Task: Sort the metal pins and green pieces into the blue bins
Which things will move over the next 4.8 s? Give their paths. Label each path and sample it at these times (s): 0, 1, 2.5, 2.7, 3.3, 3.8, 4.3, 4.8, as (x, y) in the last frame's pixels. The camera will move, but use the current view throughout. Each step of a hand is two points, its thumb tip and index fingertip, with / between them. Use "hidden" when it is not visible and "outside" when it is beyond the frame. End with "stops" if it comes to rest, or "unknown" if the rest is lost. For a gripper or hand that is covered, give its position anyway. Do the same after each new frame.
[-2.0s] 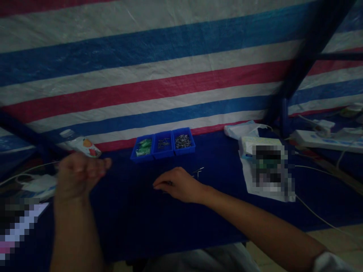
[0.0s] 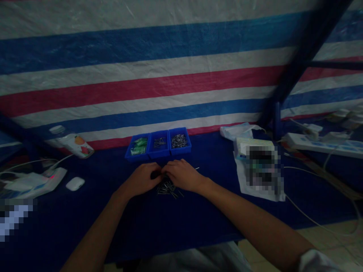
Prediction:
left hand: (162, 175)/(162, 176) (158, 162)/(158, 160) (164, 170)/(164, 166) (164, 171)/(165, 168) (163, 171)/(166, 169) (159, 172)/(162, 167) (158, 174)/(162, 171) (158, 172)/(163, 173)
right hand: (170, 173)/(164, 174) (169, 152)/(169, 155) (172, 150)/(172, 152) (171, 151)/(171, 152) (172, 149)/(173, 153) (174, 146)/(176, 156) (173, 148)/(174, 153) (172, 150)/(172, 152)

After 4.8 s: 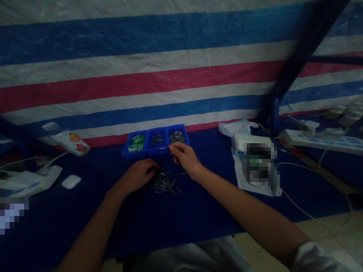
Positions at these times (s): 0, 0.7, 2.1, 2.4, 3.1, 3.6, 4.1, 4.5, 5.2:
thin metal pin: (164, 148) (164, 148) (172, 154) (171, 152) hidden hidden hidden hidden hidden
left hand: (155, 169)/(160, 171) (156, 170)/(158, 170) (158, 169)/(160, 168) (158, 169)/(161, 168) (157, 168)/(161, 167) (154, 167)/(155, 165) (156, 165)/(155, 165) (151, 159)/(150, 156) (151, 176)/(154, 173)
right hand: (170, 147)/(170, 149) (169, 147)/(170, 150) (173, 144)/(178, 153) (173, 144)/(177, 152) (167, 164)/(163, 165) (163, 166)/(160, 162) (160, 161)/(159, 164) (163, 155)/(167, 163) (162, 171)/(163, 169)

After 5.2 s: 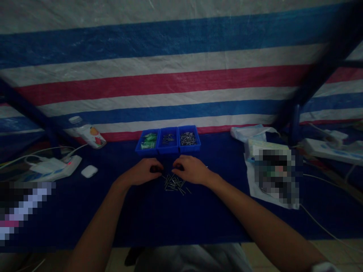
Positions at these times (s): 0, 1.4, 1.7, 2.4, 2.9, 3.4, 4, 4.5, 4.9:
left hand: (161, 173)/(164, 171) (170, 159)/(168, 168) (167, 155)/(168, 163) (164, 155)/(164, 153) (173, 161)/(174, 167) (170, 156)/(172, 165) (171, 161)/(172, 162) stops
right hand: (173, 169)/(174, 167) (169, 165)/(170, 164) (170, 159)/(168, 159) (184, 166)/(177, 167) (179, 162)/(176, 163) (177, 151)/(178, 155) (186, 169)/(182, 165) (189, 170)/(183, 170) (186, 169)/(178, 170)

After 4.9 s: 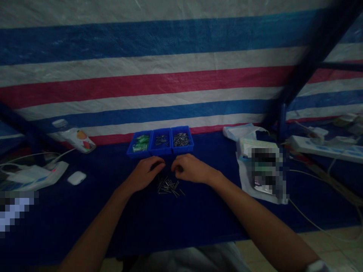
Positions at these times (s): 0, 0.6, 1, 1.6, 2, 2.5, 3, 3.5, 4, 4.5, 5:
thin metal pin: (172, 171) (181, 158) hidden hidden hidden hidden hidden hidden hidden hidden hidden
thin metal pin: hidden hidden hidden hidden hidden hidden hidden (175, 161) (186, 154) hidden hidden
right hand: (179, 171)/(171, 172) (179, 148)/(184, 154) (192, 165)/(189, 162) (197, 177)/(189, 169) (195, 184)/(186, 177) (186, 173)/(184, 176) (183, 171)/(175, 172) (180, 157)/(174, 160) (187, 145)/(192, 155) (182, 165)/(182, 161) (185, 174)/(177, 171)

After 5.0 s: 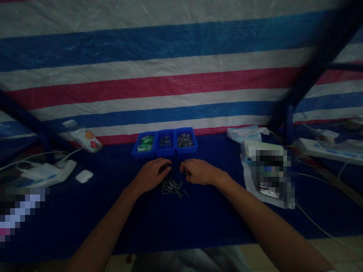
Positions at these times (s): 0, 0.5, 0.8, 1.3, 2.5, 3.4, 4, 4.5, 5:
thin metal pin: hidden hidden hidden hidden hidden (175, 167) (183, 155) hidden hidden
right hand: (189, 175)/(181, 172) (185, 169)/(173, 163) (182, 170)/(172, 161) (186, 150)/(182, 142) (190, 175)/(183, 168) (180, 165)/(175, 165) (183, 153)/(183, 153) (184, 169)/(180, 170) (181, 169)/(176, 166)

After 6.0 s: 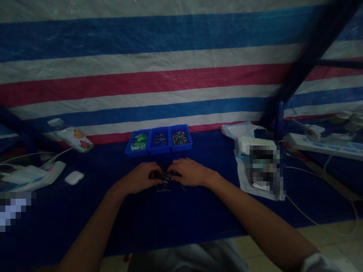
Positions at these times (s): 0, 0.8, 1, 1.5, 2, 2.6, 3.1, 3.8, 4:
thin metal pin: hidden hidden hidden hidden hidden (160, 158) (173, 145) hidden hidden
left hand: (162, 181)/(163, 178) (160, 175)/(163, 176) (160, 173)/(162, 176) (161, 168)/(162, 171) (160, 165)/(162, 166) (161, 161)/(161, 160) (159, 159)/(159, 158) (157, 170)/(158, 168) (158, 172)/(160, 171)
right hand: (172, 179)/(169, 176) (173, 168)/(165, 165) (171, 164)/(165, 160) (180, 141)/(184, 151) (176, 139)/(175, 146) (164, 166)/(157, 156) (177, 141)/(177, 146) (170, 176)/(168, 170) (173, 173)/(169, 172)

